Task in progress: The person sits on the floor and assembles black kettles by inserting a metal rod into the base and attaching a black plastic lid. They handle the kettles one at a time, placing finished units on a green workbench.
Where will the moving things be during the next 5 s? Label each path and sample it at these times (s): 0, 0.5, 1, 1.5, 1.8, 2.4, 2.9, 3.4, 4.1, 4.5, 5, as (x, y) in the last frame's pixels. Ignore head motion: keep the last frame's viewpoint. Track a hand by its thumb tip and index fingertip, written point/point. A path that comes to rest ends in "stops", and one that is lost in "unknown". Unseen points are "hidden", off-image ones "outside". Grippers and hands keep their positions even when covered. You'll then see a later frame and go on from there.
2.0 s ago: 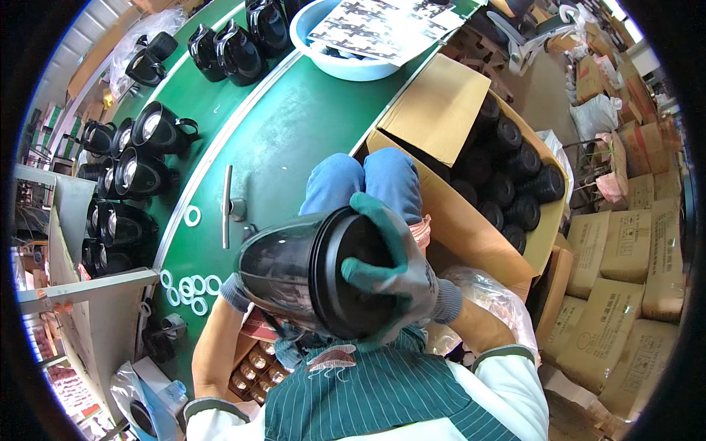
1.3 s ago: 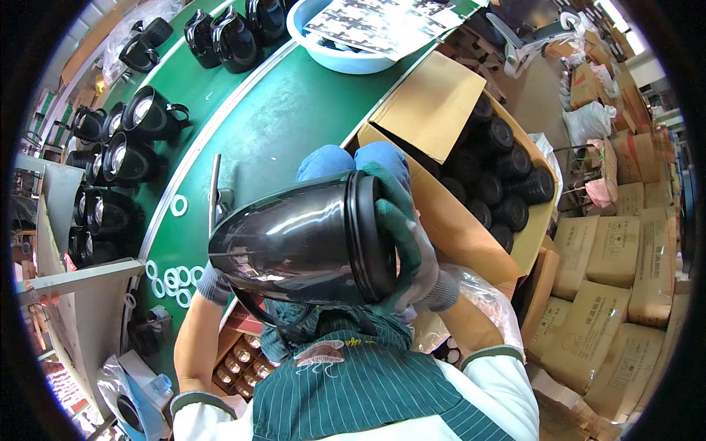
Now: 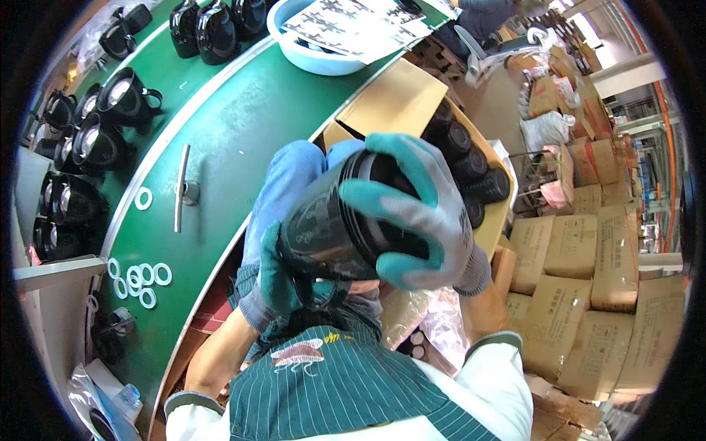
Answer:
black kettle shell: (329, 226) (304, 227) (281, 216) (270, 207) (262, 210) (302, 259) (324, 245) (275, 237) (304, 218) (274, 230) (311, 242)
black round base cap: (381, 209) (392, 223) (369, 213) (355, 191) (344, 209) hidden hidden (340, 230) (374, 213) (304, 175) (326, 175)
silver glass flask liner: hidden hidden hidden hidden hidden (285, 265) (296, 252) hidden hidden hidden hidden
left hand: (275, 221)/(317, 215) (257, 261)/(240, 203) (226, 244)/(219, 203) (204, 239)/(194, 211) (172, 238)/(184, 209) (254, 267)/(251, 192) (295, 311)/(260, 154) (227, 207)/(247, 206) (212, 188)/(226, 155) (273, 239)/(272, 222) (284, 245)/(285, 226)
right hand: (374, 277)/(356, 195) (376, 192)/(354, 177) (355, 211)/(340, 167) (352, 206)/(346, 156) (336, 221)/(351, 149) (349, 227)/(339, 201) (392, 207)/(365, 193) (327, 290)/(326, 185) (380, 212)/(380, 166) (384, 238)/(374, 160) (345, 221)/(358, 152)

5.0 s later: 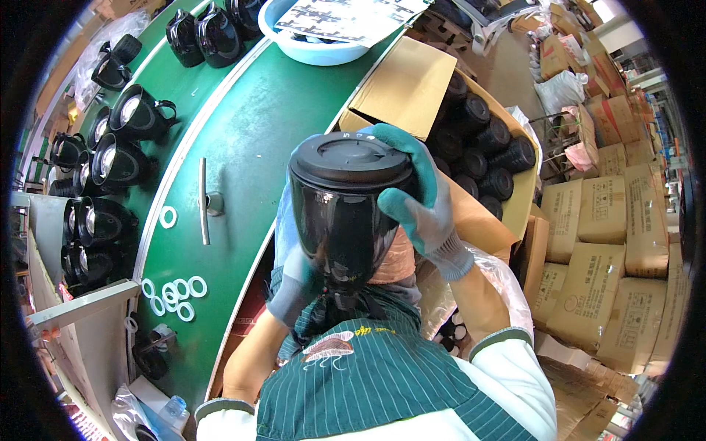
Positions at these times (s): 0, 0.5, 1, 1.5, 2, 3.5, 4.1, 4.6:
black kettle shell: (344, 232) (333, 263) (341, 264) (337, 236) (344, 208) outside stops
black round base cap: (351, 161) (329, 212) (338, 212) (242, 161) (262, 167) stops
silver glass flask liner: hidden hidden hidden (319, 224) (329, 249) (246, 275) (223, 321) (243, 356)
white gasket ring: hidden hidden hidden hidden hidden (254, 279) (221, 336) (249, 376)
left hand: (318, 237)/(316, 218) (195, 218)/(216, 169) (332, 244)/(339, 188) (234, 172)/(264, 167) (340, 309)/(262, 241) (194, 409)/(173, 416) (228, 411)/(205, 407) (228, 386)/(207, 384)
right hand: (377, 207)/(380, 133) (446, 163)/(418, 126) (377, 179)/(351, 159) (336, 274)/(313, 229) (397, 161)/(358, 164) (240, 242)/(221, 273) (212, 286)/(204, 309) (258, 319)/(254, 326)

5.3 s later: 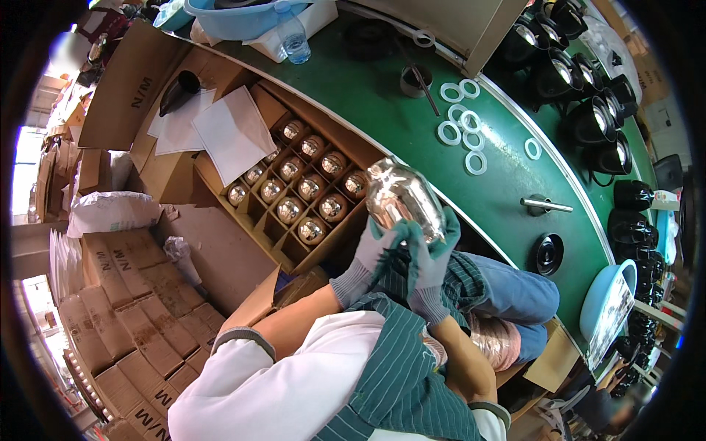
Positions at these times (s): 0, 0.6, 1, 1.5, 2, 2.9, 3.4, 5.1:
black round base cap: (547, 254) (547, 254) (547, 254) (551, 252) (530, 242) (569, 268) (569, 279) (569, 279)
silver glass flask liner: (404, 201) (251, 220) hidden hidden hidden hidden hidden hidden
white gasket ring: hidden hidden hidden hidden (499, 239) (544, 220) (556, 242) (556, 242)
cardboard box flap: (552, 359) (552, 359) (552, 359) (552, 359) (552, 359) (552, 359) (552, 359) (569, 337)
left hand: (399, 226)/(390, 208) (238, 216)/(254, 214) (244, 220)/(253, 223) (417, 197)/(424, 196) (512, 238)/(505, 236) (549, 218)/(542, 230) (561, 343)/(572, 339) (545, 335)/(550, 336)
right hand: (410, 227)/(443, 210) (466, 241)/(454, 219) (493, 243)/(476, 227) (555, 251)/(558, 240) (536, 253)/(549, 254) (561, 272)/(561, 281) (490, 400)/(492, 393) (507, 335)/(507, 330)

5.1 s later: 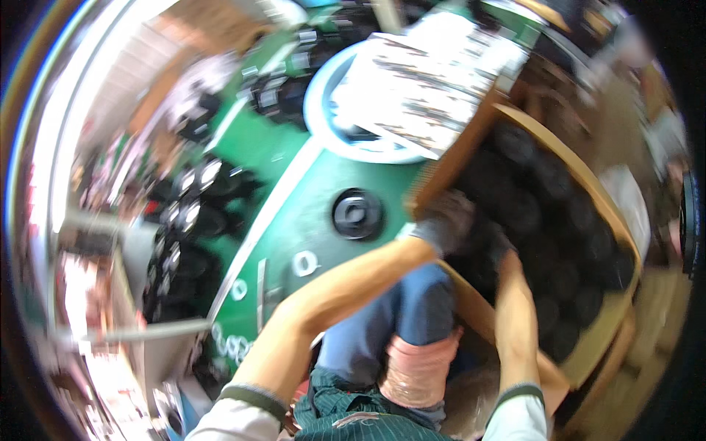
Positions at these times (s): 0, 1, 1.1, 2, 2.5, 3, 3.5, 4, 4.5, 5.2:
stack of black base caps: (477, 245) (488, 238) (504, 243) (334, 177) (320, 191) (269, 193) (272, 233) stops
black kettle with liner: (226, 180) (226, 180) (226, 180) (226, 180) (226, 180) (226, 180) (218, 180) (252, 327) (295, 337) (296, 306)
black round base cap: hidden hidden hidden (327, 129) (305, 169) (251, 181) (259, 182) (259, 182) (259, 182) (247, 196)
cardboard box flap: (455, 154) (450, 161) (459, 159) (472, 205) stops
left hand: (451, 213)/(454, 199) (456, 246)/(472, 222) (476, 285)/(477, 232) (320, 203)/(344, 214) (312, 212)/(355, 211) (270, 208)/(250, 196) (216, 203)/(207, 189) (194, 363)/(173, 346) (300, 338)/(316, 327) (280, 329)/(299, 316)
right hand: (483, 226)/(479, 222) (513, 209)/(509, 207) (522, 218)/(515, 213) (320, 209)/(321, 190) (313, 236)/(313, 224) (292, 212)/(287, 199) (262, 255)/(238, 236) (272, 367)/(250, 350) (276, 408)/(264, 395) (233, 219)/(243, 163)

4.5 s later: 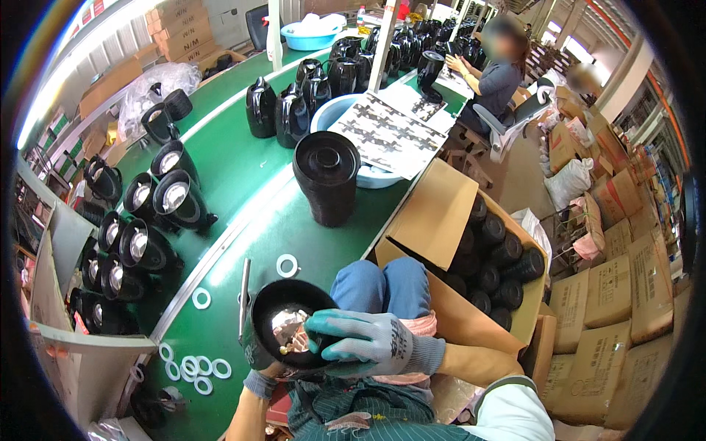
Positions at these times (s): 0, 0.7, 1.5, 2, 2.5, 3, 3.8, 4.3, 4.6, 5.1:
black kettle with liner: (293, 325) (281, 300) (340, 347) (346, 345) (338, 342) (351, 354) (329, 340) (347, 333) (373, 326) (426, 320)
black round base cap: (327, 159) (334, 160) (397, 336) (411, 335) (413, 339) (414, 346) (407, 336) (418, 316) (436, 304) (404, 326)
left hand: (283, 336)/(297, 325) (274, 319)/(291, 307) (338, 349)/(348, 327) (345, 347)/(358, 329) (271, 323)/(292, 312) (307, 338)/(305, 318) (278, 346)/(288, 336) (265, 322)/(268, 305) (333, 333)/(326, 298) (386, 377)/(391, 316)
right hand: (333, 373)/(330, 349) (338, 167)/(354, 133) (415, 394)/(435, 360) (438, 382)/(448, 357) (410, 382)/(429, 291) (413, 353)/(405, 317) (423, 391)/(420, 313) (430, 338)/(409, 287) (425, 315)/(429, 288) (468, 272)/(434, 261)

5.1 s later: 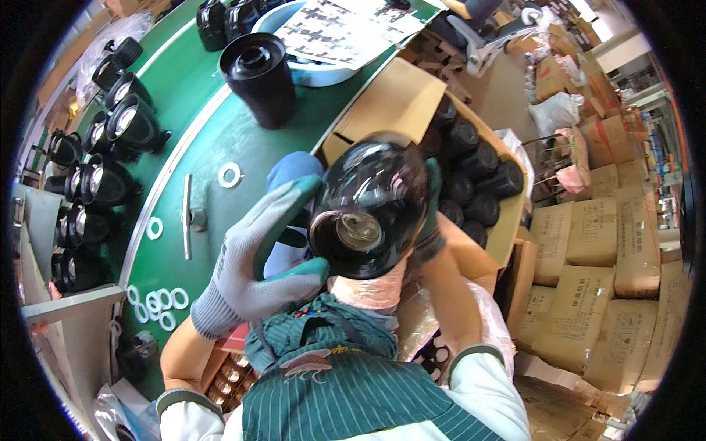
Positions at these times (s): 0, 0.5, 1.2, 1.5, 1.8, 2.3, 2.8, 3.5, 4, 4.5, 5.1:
black kettle with liner: (370, 207) (319, 282) (316, 301) (316, 301) (316, 301) (316, 301) (316, 301) (306, 212) (177, 106) (200, 52) (200, 52)
black round base cap: (354, 222) (317, 248) (319, 250) (315, 266) (322, 262) (303, 263) (309, 256) (341, 188) hidden hidden hidden
metal T-handle wrench: (190, 217) (187, 215) (321, 230) (309, 243) (314, 243) (297, 240) (314, 236) (183, 229) (182, 213) stops
black kettle with liner: (128, 90) (128, 90) (128, 90) (128, 90) (128, 90) (128, 90) (128, 90) (128, 90) (128, 90) (130, 87) (117, 53)
left hand: (312, 276)/(311, 190) (191, 232)/(177, 222) (350, 272)/(300, 224) (281, 257)/(288, 241) (296, 251)/(297, 234) (292, 191)/(301, 195) (375, 184)/(368, 186) (186, 247)/(173, 246) (188, 132)/(163, 111) (150, 65)/(145, 66) (89, 89)/(88, 73)
right hand: (430, 161)/(387, 147) (338, 281)/(304, 204) (304, 166)/(281, 164) (331, 187)/(304, 183) (336, 183)/(306, 181) (375, 316)/(365, 302) (296, 351)/(280, 324) (328, 250)/(335, 174) (262, 146)/(250, 160) (271, 180)/(253, 195) (213, 151)/(205, 96)

